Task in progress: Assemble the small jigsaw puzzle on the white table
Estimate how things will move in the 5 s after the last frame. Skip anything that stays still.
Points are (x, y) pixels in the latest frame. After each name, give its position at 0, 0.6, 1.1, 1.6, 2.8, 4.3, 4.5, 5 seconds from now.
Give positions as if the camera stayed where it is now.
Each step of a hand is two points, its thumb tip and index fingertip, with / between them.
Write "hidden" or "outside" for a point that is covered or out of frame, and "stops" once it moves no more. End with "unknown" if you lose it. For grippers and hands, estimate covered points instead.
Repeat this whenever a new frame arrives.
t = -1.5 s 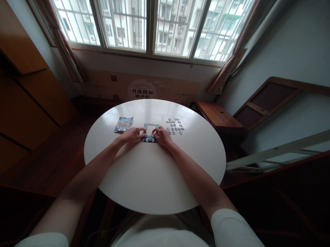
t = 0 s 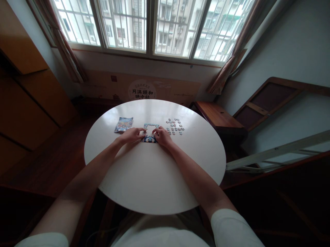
right hand: (155, 133)/(152, 133) (155, 133)/(152, 133) (155, 133)/(152, 133) (155, 133)/(152, 133) (155, 134)/(152, 133) (190, 123)/(189, 120) (190, 126)/(188, 122) (188, 126)/(186, 123)

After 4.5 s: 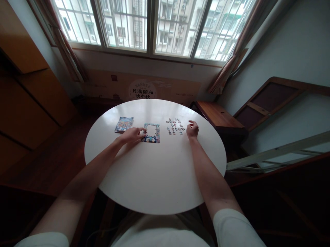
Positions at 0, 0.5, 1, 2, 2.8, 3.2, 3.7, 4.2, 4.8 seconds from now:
right hand: (190, 126)/(188, 121) (189, 126)/(187, 122) (189, 126)/(188, 121) (187, 126)/(184, 124) (187, 126)/(184, 125) (186, 127)/(183, 125) (186, 127)/(182, 125) (186, 127)/(183, 125) (188, 127)/(186, 126)

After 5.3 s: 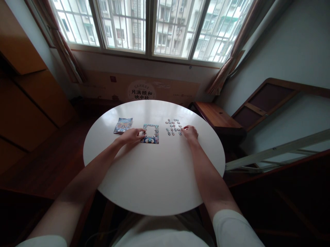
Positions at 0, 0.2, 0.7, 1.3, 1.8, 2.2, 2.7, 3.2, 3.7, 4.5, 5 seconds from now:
small jigsaw piece: (182, 130) (182, 129) (183, 129) (175, 121) (150, 131) (149, 133) stops
right hand: (182, 129)/(183, 130) (182, 129)/(183, 130) (183, 129)/(184, 130) (175, 122)/(174, 121) (150, 132)/(147, 133) (150, 133)/(148, 134) (150, 135)/(147, 134) (154, 130)/(151, 130) (155, 131)/(151, 131) (153, 133)/(150, 133) (152, 133)/(150, 133)

